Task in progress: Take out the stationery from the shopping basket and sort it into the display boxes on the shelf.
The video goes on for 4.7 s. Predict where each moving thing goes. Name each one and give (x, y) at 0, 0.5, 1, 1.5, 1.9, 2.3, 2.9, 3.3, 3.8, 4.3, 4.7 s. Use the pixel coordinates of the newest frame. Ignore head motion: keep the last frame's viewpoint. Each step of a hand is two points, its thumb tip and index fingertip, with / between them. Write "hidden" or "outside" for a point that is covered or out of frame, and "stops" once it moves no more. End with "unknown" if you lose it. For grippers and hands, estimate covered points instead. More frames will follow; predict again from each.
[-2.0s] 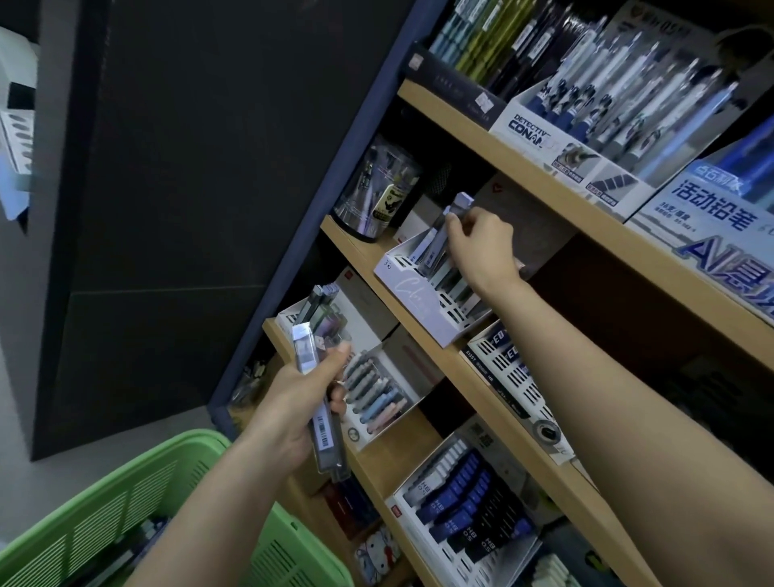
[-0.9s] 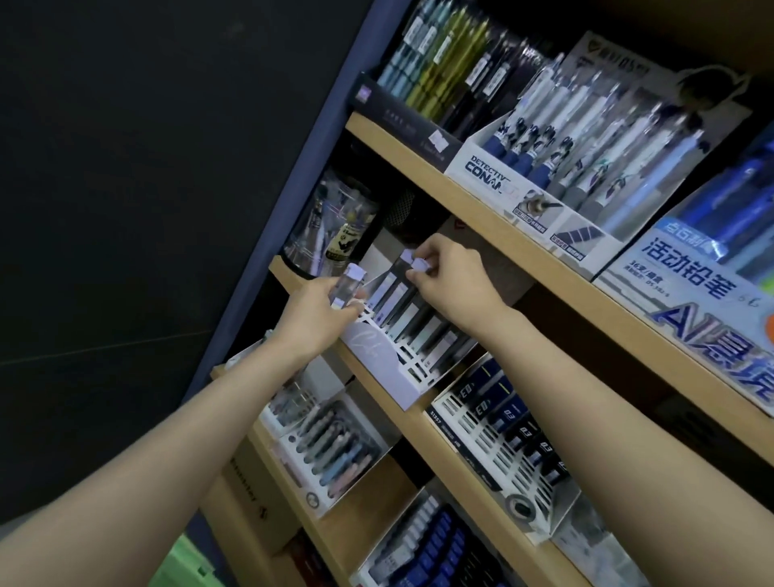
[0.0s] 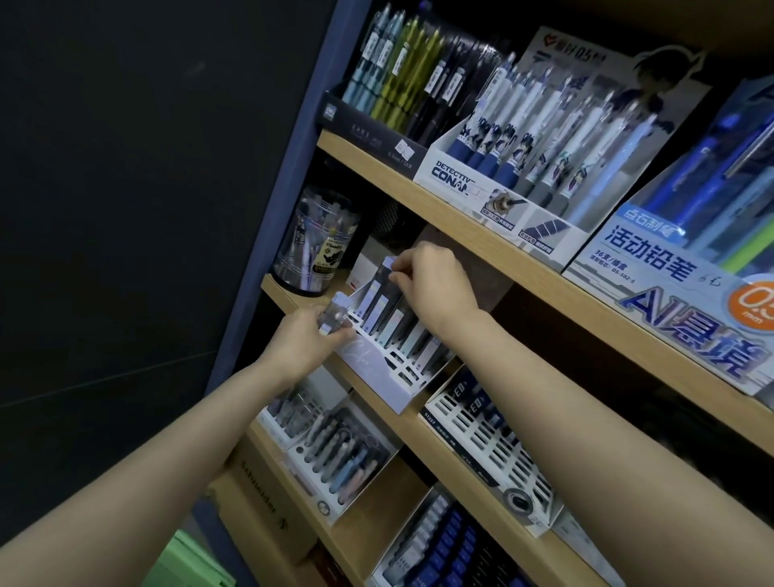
lavender-capped lead refill case: (329, 322) (311, 396) (392, 298) (371, 278) (371, 282) (369, 288) stops
pink-capped lead refill case: hidden hidden (275, 397) (303, 368) (309, 372) (310, 375) (308, 375) (320, 378) (388, 375) (462, 334) (450, 332)
left hand: (354, 324)/(347, 327) (373, 370)/(358, 370) (306, 336)/(297, 348) (311, 319)/(322, 328) (318, 326)/(329, 333) (319, 329)/(329, 337) (307, 331)/(325, 333) (317, 330)/(339, 326) (371, 385)/(385, 408) (381, 366)/(373, 366) (400, 360)/(400, 367)
right hand: (394, 269)/(395, 263) (341, 326)/(342, 328) (428, 260)/(434, 260) (378, 242)/(388, 239) (377, 247)/(387, 245) (378, 257)/(387, 243) (361, 268)/(362, 253) (319, 373)/(319, 354) (395, 365)/(372, 360) (465, 321)/(463, 319) (454, 320)/(456, 321)

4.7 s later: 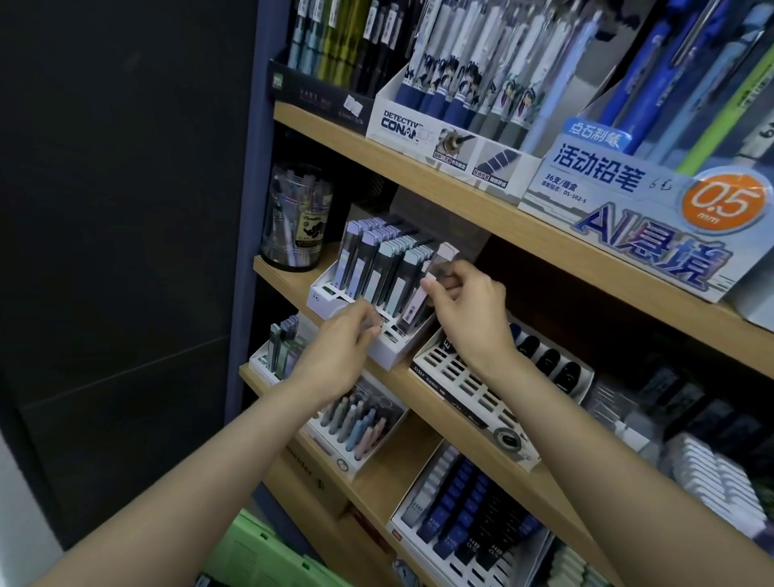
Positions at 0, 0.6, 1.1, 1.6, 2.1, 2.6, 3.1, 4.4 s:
pink-capped lead refill case: (426, 286) (412, 301) (412, 300) (412, 300) (412, 300) (412, 300) (412, 300) hidden
clear lead refill case: hidden hidden (376, 354) (503, 402) (648, 446) (616, 418) (615, 415) hidden
left hand: (379, 319)/(379, 326) (381, 320)/(383, 325) (381, 322)/(390, 323) (477, 396)/(467, 401) (628, 443)/(637, 421) (602, 452)/(622, 412) (598, 455)/(623, 411) outside
right hand: (427, 273)/(431, 274) (404, 294)/(421, 306) (401, 321)/(400, 329) (510, 404)/(499, 392) (638, 446)/(645, 419) (647, 390)/(638, 378) (633, 394)/(625, 384) outside

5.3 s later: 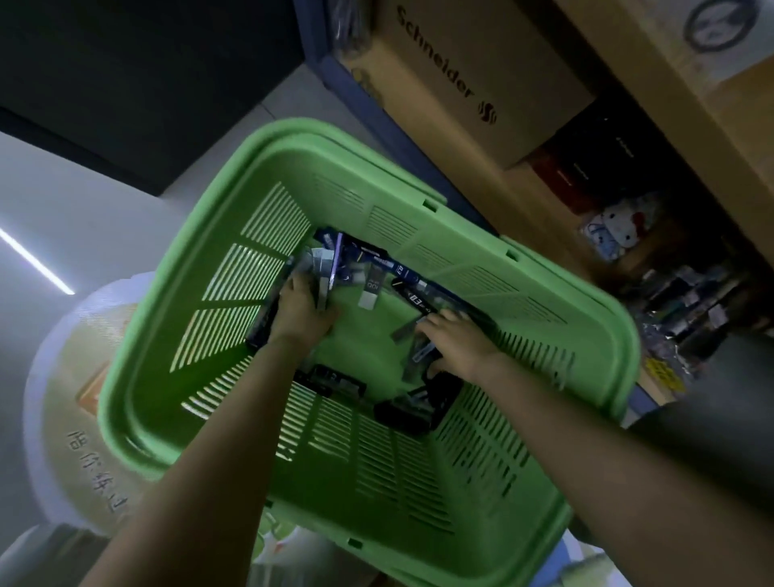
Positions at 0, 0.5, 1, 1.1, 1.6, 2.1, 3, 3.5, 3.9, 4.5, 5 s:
dark blue lead refill case: hidden hidden hidden hidden hidden hidden (411, 339) (541, 442) hidden hidden hidden
black lead refill case: hidden hidden hidden hidden hidden hidden hidden (477, 345) outside hidden hidden
black lead refill case: hidden hidden hidden hidden hidden hidden (384, 355) (405, 443) outside hidden hidden
lavender-labelled lead refill case: hidden (364, 320) (371, 303) (369, 302) (347, 302) (356, 309) (334, 338) (343, 422) hidden hidden hidden
dark blue lead refill case: hidden hidden (370, 334) (370, 335) (359, 320) (368, 325) hidden hidden hidden hidden hidden
left hand: (337, 311)/(310, 278) (345, 324)/(349, 325) (383, 300)/(375, 313) (379, 305)/(378, 315) (366, 321)/(366, 311) (377, 326)/(363, 309) (371, 351)/(370, 356) (425, 425)/(425, 430) unknown
right hand: (425, 363)/(414, 327) (393, 324)/(399, 315) (376, 300)/(373, 304) (378, 297)/(378, 299) (396, 353)/(397, 333) (432, 386)/(417, 362) (380, 311)/(371, 322) (468, 370)/(428, 345) outside unknown

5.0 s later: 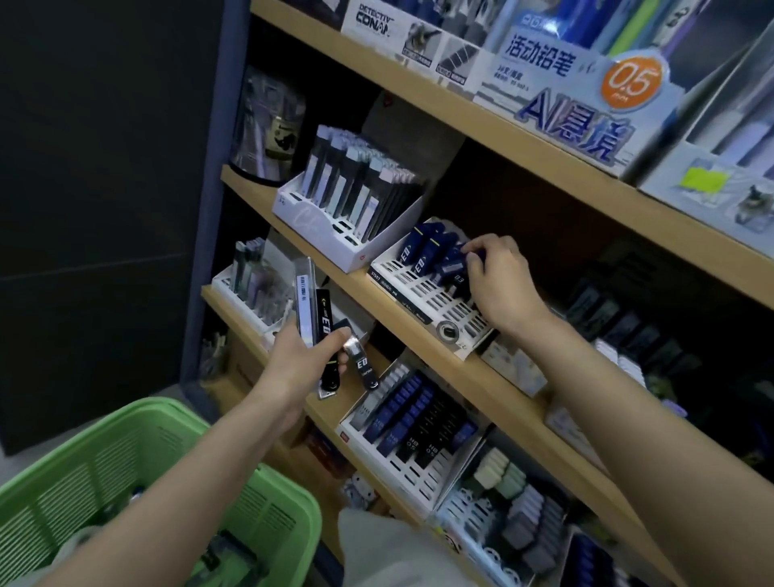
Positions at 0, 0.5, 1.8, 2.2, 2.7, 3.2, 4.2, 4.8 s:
black lead refill case: (359, 357) (351, 347) (351, 359) (347, 362) (345, 345) (355, 333) (458, 276) (459, 279)
black lead refill case: (327, 341) (318, 335) (316, 344) (314, 348) (305, 339) (305, 345) (321, 356) (321, 358)
lavender-labelled lead refill case: (307, 317) (294, 314) (291, 321) (289, 324) (275, 322) (276, 327) (295, 332) (296, 334)
left hand: (349, 328)/(338, 329) (337, 320)/(332, 325) (335, 330)/(329, 332) (333, 334)/(329, 335) (326, 321)/(324, 327) (324, 320)/(331, 330) (343, 343)/(338, 339) (344, 344)/(338, 340)
right hand: (472, 249)/(464, 242) (445, 248)/(449, 239) (450, 249)/(453, 241) (447, 247)/(448, 236) (393, 279)/(389, 279) (358, 339)/(345, 316) (469, 251)/(468, 237) (470, 256)/(469, 241)

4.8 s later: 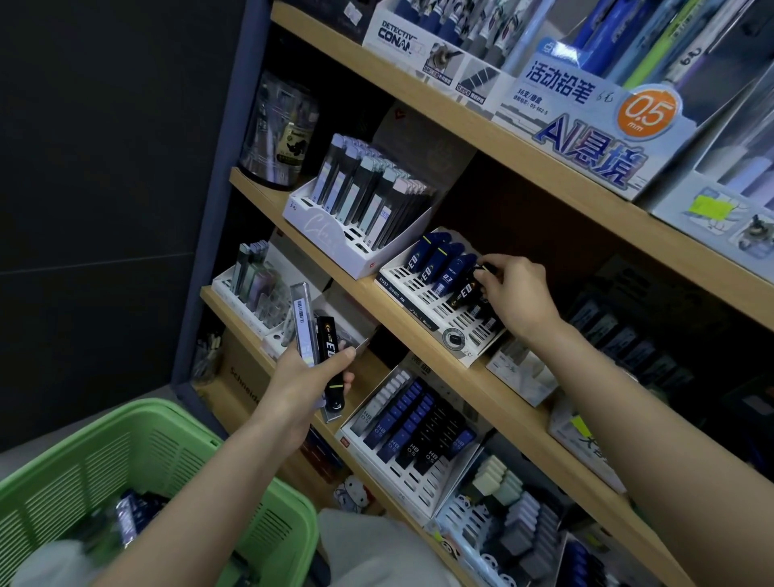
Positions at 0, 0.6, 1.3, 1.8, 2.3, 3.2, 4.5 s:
black lead refill case: (330, 363) (331, 364) (363, 350) (377, 363) (398, 341) (487, 298) (486, 299)
black lead refill case: hidden hidden (335, 403) (328, 383) (331, 387) (334, 381) (338, 380)
lavender-labelled lead refill case: (306, 339) (306, 340) (326, 353) (306, 340) (316, 344) (319, 346) (304, 347)
left hand: (354, 350)/(347, 346) (355, 351)/(347, 346) (370, 362)/(366, 363) (357, 349)/(353, 350) (364, 362)/(355, 360) (362, 362)/(349, 357) (349, 346)/(363, 349)
right hand: (478, 267)/(477, 253) (469, 272)/(471, 260) (369, 326)/(363, 338) (359, 350)/(355, 361) (415, 326)/(413, 320) (496, 272)/(497, 262) (331, 399)/(342, 404)

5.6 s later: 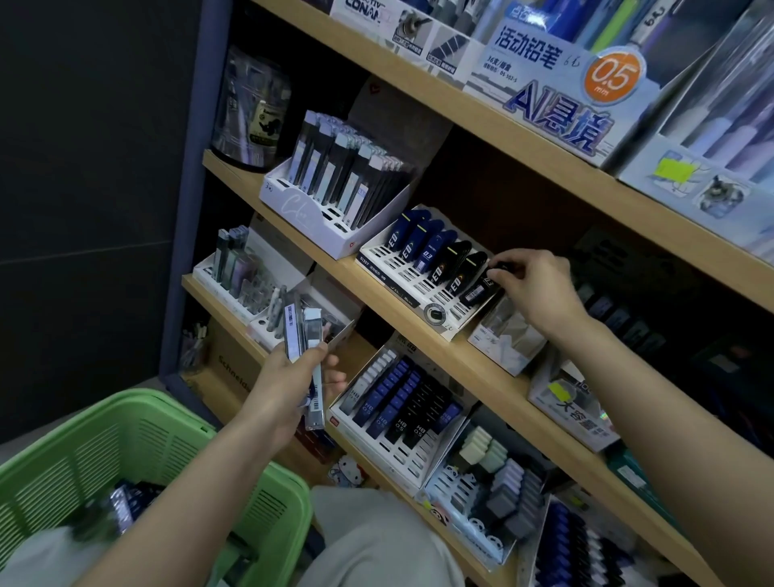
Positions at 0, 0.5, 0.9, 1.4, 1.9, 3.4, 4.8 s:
pale blue-capped lead refill case: (314, 368) (318, 369) (316, 369) (317, 356) (323, 329) (352, 167) hidden
lavender-labelled lead refill case: (294, 341) (297, 341) (295, 341) (288, 336) (259, 325) (214, 272) (214, 280)
left hand: (326, 341)/(327, 336) (330, 341)/(330, 334) (329, 342)/(329, 336) (321, 331)/(335, 327) (294, 317)/(304, 312) (228, 269)/(237, 271) (229, 278)/(249, 291)
right hand: (492, 265)/(489, 259) (481, 279)/(482, 257) (488, 268)/(488, 265) (389, 330)/(378, 326) (316, 345)/(313, 345) (349, 138)/(361, 124) (300, 197)/(309, 174)

